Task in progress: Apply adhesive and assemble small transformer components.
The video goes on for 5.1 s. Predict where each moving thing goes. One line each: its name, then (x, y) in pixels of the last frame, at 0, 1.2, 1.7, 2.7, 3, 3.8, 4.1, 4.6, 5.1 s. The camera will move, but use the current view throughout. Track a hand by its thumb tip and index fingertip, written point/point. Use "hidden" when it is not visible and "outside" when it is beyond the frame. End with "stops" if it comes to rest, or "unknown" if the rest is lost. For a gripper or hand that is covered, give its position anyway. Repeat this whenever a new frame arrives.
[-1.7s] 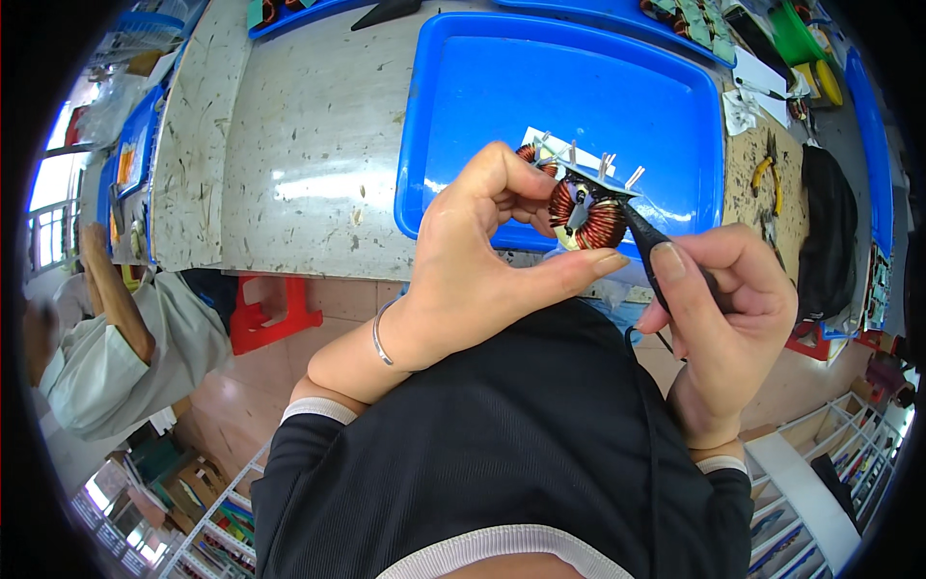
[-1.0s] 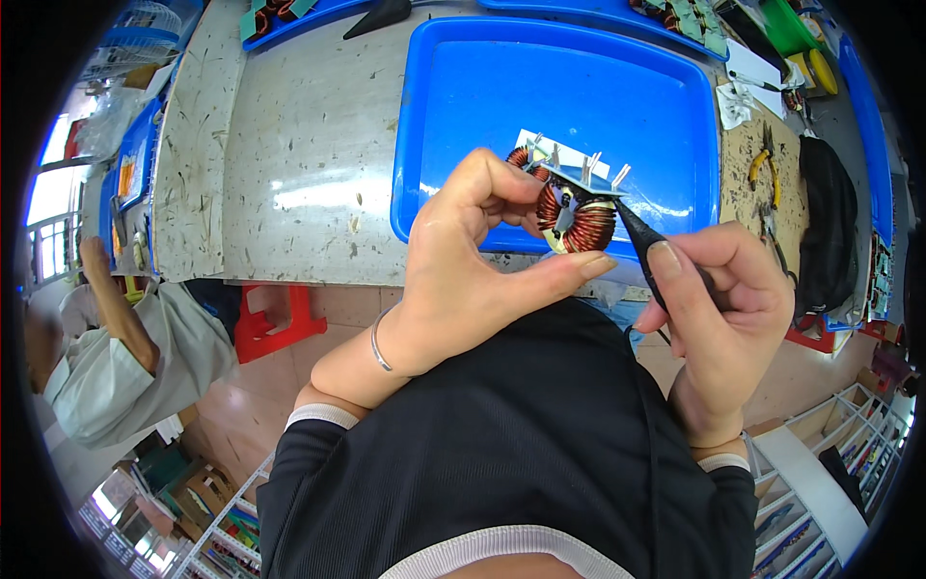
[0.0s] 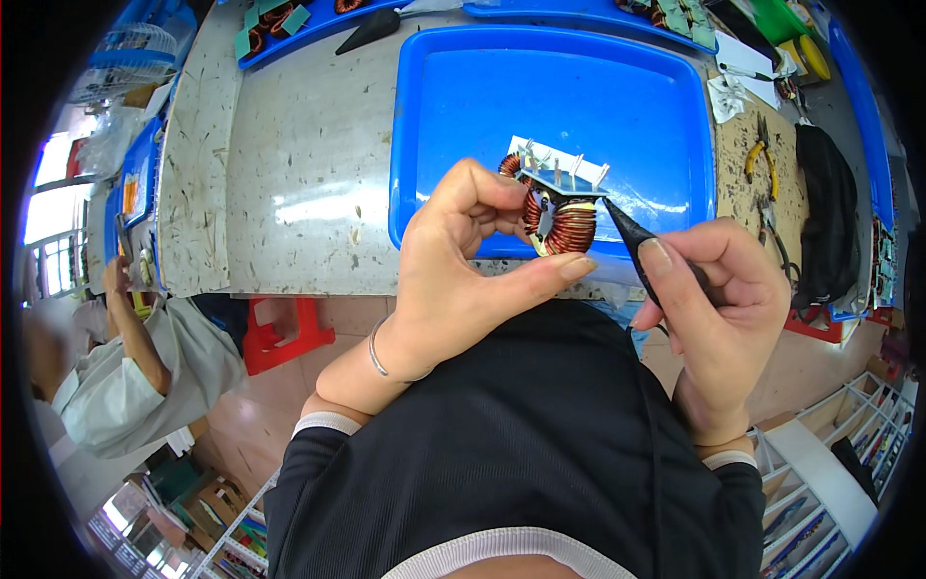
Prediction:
copper-wound toroidal coil with pins: (560, 220) (563, 227) (560, 225) (559, 225) (558, 225) (560, 203) (550, 172) (564, 154) (460, 103)
piping bag of black adhesive: (645, 248) hidden (638, 258) (623, 258) (627, 249) (686, 247) (786, 249) (728, 228) (804, 226)
left hand: (577, 269)/(524, 203) (554, 248)/(562, 201) (534, 243)/(576, 210) (550, 251)/(554, 218) (553, 253)/(558, 191) (515, 215)/(580, 187) (473, 158)/(589, 187) (487, 139)/(606, 164) (446, 126)/(455, 110)

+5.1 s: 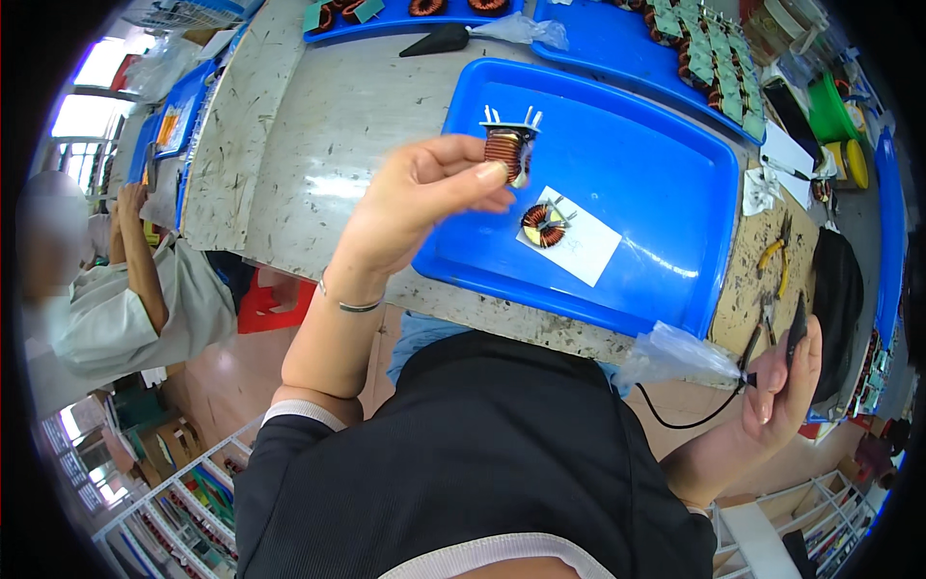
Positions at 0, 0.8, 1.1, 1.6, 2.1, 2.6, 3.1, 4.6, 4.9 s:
copper-wound toroidal coil with pins: (506, 151) (528, 107) (528, 104) (500, 134) (494, 113) (493, 97) stops
copper-wound toroidal coil with pins: (544, 224) (544, 224) (544, 224) (544, 224) (544, 224) (544, 224) (535, 218) (523, 155) (524, 152)
piping bag of black adhesive: (796, 336) (799, 342) (793, 337) (789, 336) (788, 335) (787, 321) (729, 276) (661, 197) (586, 141)
small white paper sheet: (573, 239) (573, 239) (573, 239) (573, 239) (573, 239) (573, 239) (573, 239) (548, 123) (539, 118)
left hand: (488, 170)/(500, 153) (526, 118)/(507, 125) (505, 95)/(552, 122) (504, 140)/(530, 181) (498, 135)/(476, 108) (538, 248)/(518, 197) (549, 241)/(526, 204) (529, 177)/(502, 150) (533, 170)/(506, 152)
right hand: (807, 342)/(801, 323) (812, 344)/(805, 332) (807, 339)/(798, 332) (801, 341)/(794, 328) (800, 338)/(792, 325) (795, 343)/(791, 306) (716, 288)/(715, 267) (666, 197)/(655, 192) (588, 147)/(577, 148)

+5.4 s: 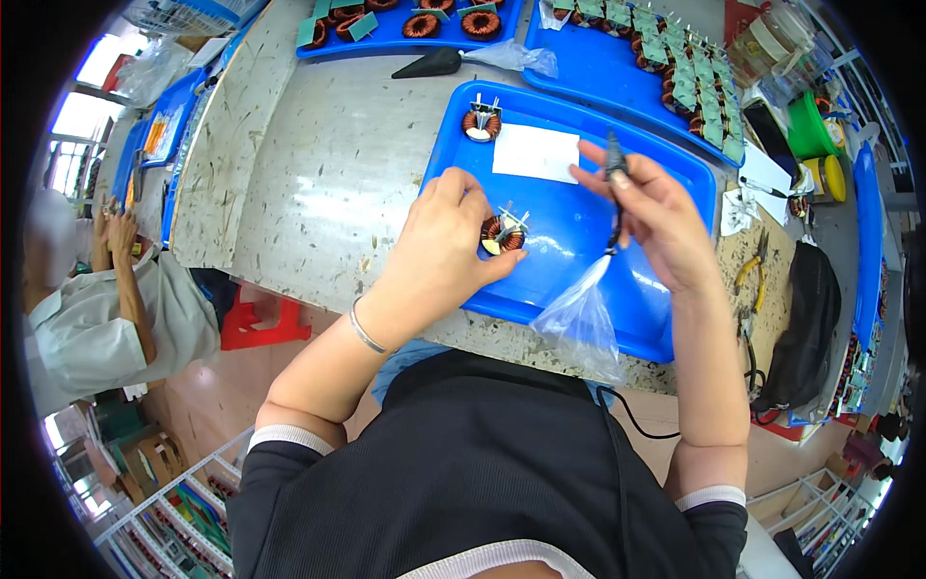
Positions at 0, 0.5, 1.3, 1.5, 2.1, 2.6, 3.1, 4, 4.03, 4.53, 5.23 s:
copper-wound toroidal coil with pins: (482, 123) (486, 124) (497, 125) (495, 123) (359, 147) stops
copper-wound toroidal coil with pins: (502, 234) (507, 243) (507, 243) (507, 243) (507, 243) (507, 243) (507, 243) (510, 246) (511, 247) (295, 182) (296, 175)
piping bag of black adhesive: (616, 168) (566, 176) (582, 153) (667, 168) (825, 278) (820, 312) (813, 314) (794, 310) (796, 310) (799, 311) (804, 320)
small white paper sheet: (535, 152) (535, 152) (535, 152) (535, 152) (535, 152) (524, 133) (363, 246) (502, 301) (503, 300) (303, 215) (338, 205)
left hand: (507, 253)/(485, 219) (489, 140)/(463, 113) (501, 140)/(475, 117) (500, 139)/(475, 116) (378, 150)/(346, 139) (505, 145)/(499, 130) (371, 210)/(368, 202) (520, 274)/(479, 238) (523, 272)/(480, 239) (318, 188)/(285, 206) (419, 271)/(453, 246)
right hand: (618, 178)/(601, 171) (567, 185)/(557, 182) (584, 166)/(574, 166) (670, 180)/(650, 177) (825, 295)/(813, 275) (818, 333)/(807, 307) (813, 333)/(802, 310) (796, 328)/(783, 311) (797, 330)/(784, 313) (797, 333)/(788, 315) (802, 343)/(793, 323)

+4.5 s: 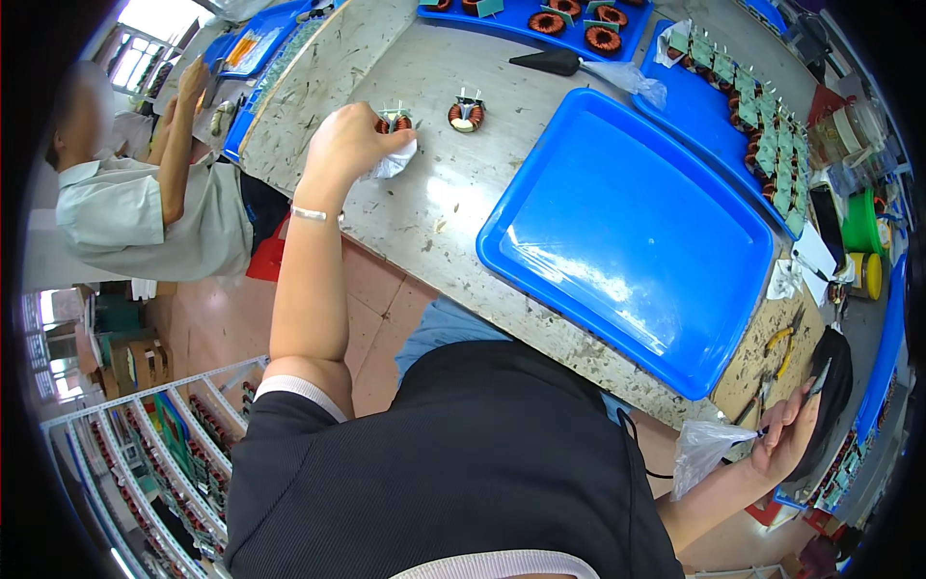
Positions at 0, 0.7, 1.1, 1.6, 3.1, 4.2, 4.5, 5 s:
piping bag of black adhesive: (817, 382) (821, 390) (826, 422) (770, 424) (732, 469) (713, 463) (736, 478) (769, 523)
small white paper sheet: (394, 158) (453, 152) stops
blue plastic tray: (631, 237) (640, 237) (594, 281) (279, 296) (208, 327) (289, 264) (317, 245) (634, 262)
left hand: (415, 138)/(373, 145) (499, 244)/(539, 231) (410, 357)/(429, 344) (248, 391)/(251, 373) (221, 353)/(231, 330) unknown
right hand: (811, 402)/(807, 384) (814, 411)/(811, 391) (816, 440)/(816, 414) (766, 444)/(758, 411) (722, 495)/(717, 465) (711, 484)/(703, 461) (734, 495)/(729, 473) (767, 530)/(766, 518)

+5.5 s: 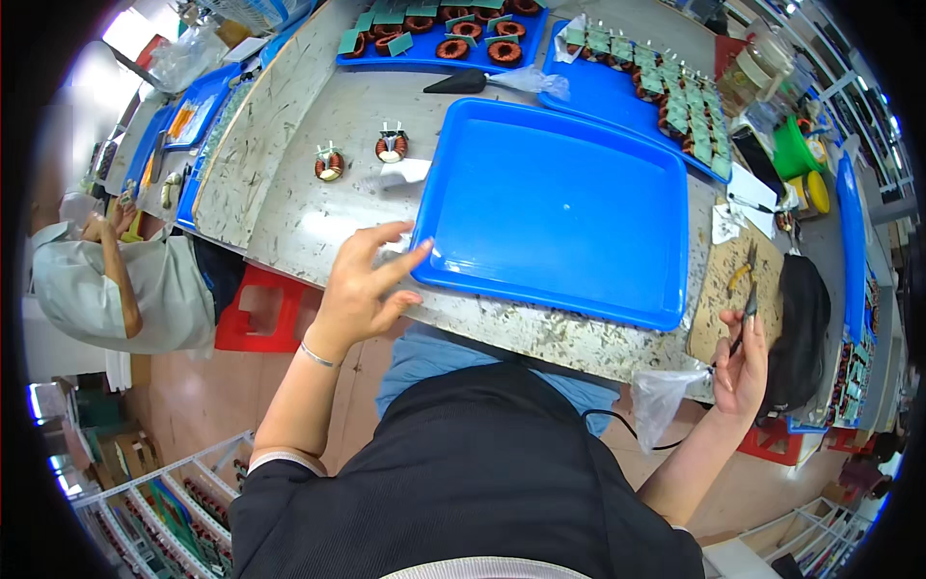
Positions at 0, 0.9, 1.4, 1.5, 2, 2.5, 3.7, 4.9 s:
copper-wound toroidal coil with pins: (391, 145) (391, 145) (391, 145) (385, 147) (542, 89) (507, 145) (481, 131) (472, 127)
piping bag of black adhesive: (750, 311) (700, 231) (682, 237) (682, 235) (671, 233) (675, 239) (672, 237) (707, 253)
small white paper sheet: (407, 172) (507, 198) (484, 148) stops
left hand: (409, 276)/(423, 245) (484, 230)/(490, 215) (396, 161)/(364, 150) (400, 159)/(369, 150) (545, 107)/(515, 89) (496, 170)/(506, 129) (484, 145)/(462, 122) (346, 172)/(312, 182)
right hand: (755, 324)/(742, 311) (710, 246)/(694, 244) (692, 243)/(678, 243) (692, 242)/(677, 241) (682, 240)/(671, 245) (686, 246)/(671, 249) (682, 244)/(669, 247) (705, 263)/(698, 256)

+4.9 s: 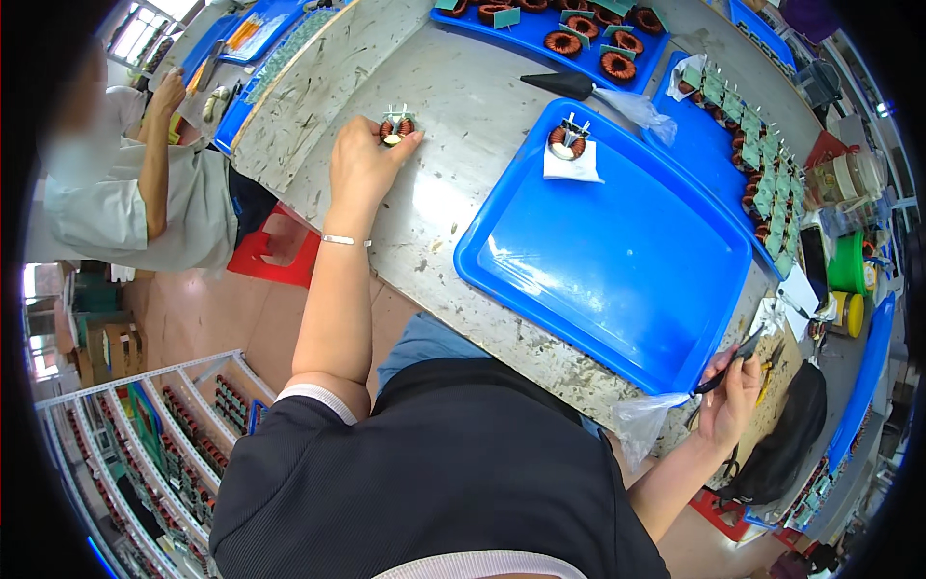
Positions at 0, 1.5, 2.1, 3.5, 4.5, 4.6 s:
copper-wound toroidal coil with pins: (396, 129) (613, 316) stops
piping bag of black adhesive: (744, 352) (651, 360) stops
left hand: (418, 139)/(377, 139) (600, 357)/(590, 302) stops
right hand: (738, 360)/(735, 350) (645, 366)/(652, 369) (650, 363)/(656, 369) (661, 362)/(664, 376) (652, 368)/(658, 379) (652, 368)/(658, 379)

